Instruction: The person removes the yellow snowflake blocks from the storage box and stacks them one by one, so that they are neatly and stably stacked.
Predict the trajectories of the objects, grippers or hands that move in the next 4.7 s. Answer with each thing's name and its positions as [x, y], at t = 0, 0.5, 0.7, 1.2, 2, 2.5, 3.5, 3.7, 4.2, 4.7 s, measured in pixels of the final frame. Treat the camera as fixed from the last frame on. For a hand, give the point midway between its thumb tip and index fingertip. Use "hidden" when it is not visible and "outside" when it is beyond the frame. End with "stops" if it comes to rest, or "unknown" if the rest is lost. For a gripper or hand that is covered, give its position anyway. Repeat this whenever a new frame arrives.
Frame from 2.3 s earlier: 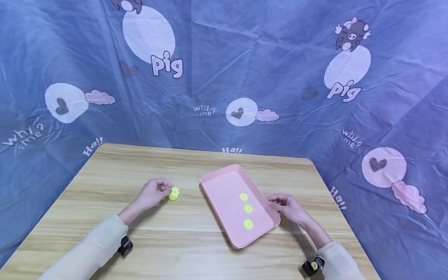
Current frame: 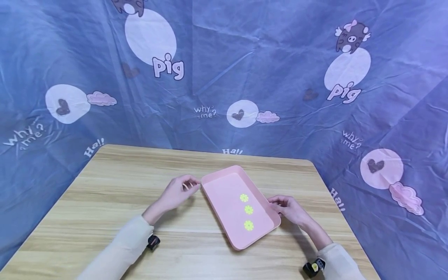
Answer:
left hand: [203, 187] [224, 193] [231, 196] [241, 199] [250, 200] [250, 199] [245, 200] [243, 200] [239, 198] [237, 197]

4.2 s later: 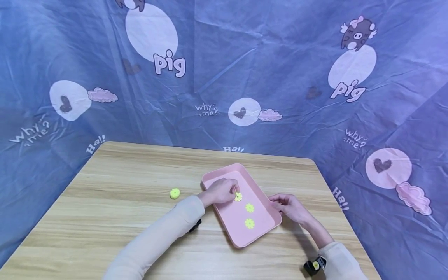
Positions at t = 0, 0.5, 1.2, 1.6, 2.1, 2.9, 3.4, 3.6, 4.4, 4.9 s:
yellow snowflake block: [238, 197] [237, 196] [219, 188] [205, 185] [186, 184] [179, 198] [177, 199] [177, 199] [176, 197] [176, 201]
left hand: [240, 196] [237, 196] [220, 188] [205, 186] [186, 185] [177, 199] [176, 201] [176, 201] [174, 199] [181, 195]

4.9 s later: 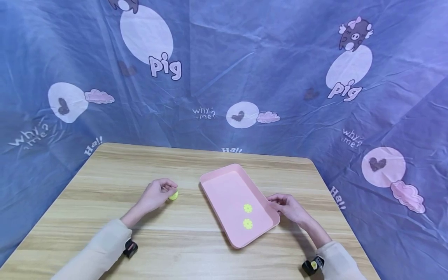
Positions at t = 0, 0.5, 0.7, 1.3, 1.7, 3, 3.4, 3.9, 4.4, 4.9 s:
left hand: [178, 191] [200, 195] [209, 198] [233, 206] [243, 208] [255, 216] [255, 216] [253, 215] [250, 212] [247, 210]

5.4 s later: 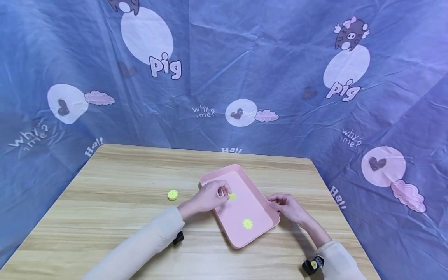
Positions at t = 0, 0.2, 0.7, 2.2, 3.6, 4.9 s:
yellow snowflake block: [232, 197] [227, 194] [208, 188] [167, 184] [174, 199] [173, 199]
left hand: [233, 198] [227, 196] [208, 190] [166, 187] [173, 202] [219, 204]

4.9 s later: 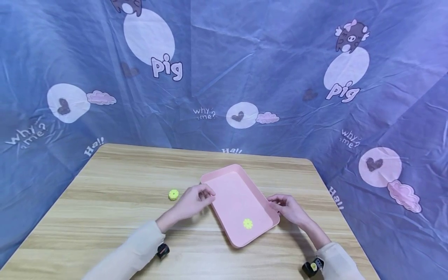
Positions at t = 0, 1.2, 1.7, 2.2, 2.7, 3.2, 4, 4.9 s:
yellow snowflake block: [248, 223] [248, 223] [248, 223] [248, 221] [248, 221] [248, 220] [231, 203] [190, 188]
left hand: [218, 199] [249, 216] [253, 223] [253, 225] [253, 225] [251, 222] [233, 203] [189, 188]

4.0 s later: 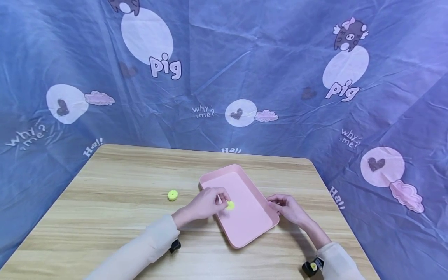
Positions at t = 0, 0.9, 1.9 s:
yellow snowflake block: [230, 205] [188, 191] [171, 193]
left hand: [232, 206] [188, 191] [170, 194]

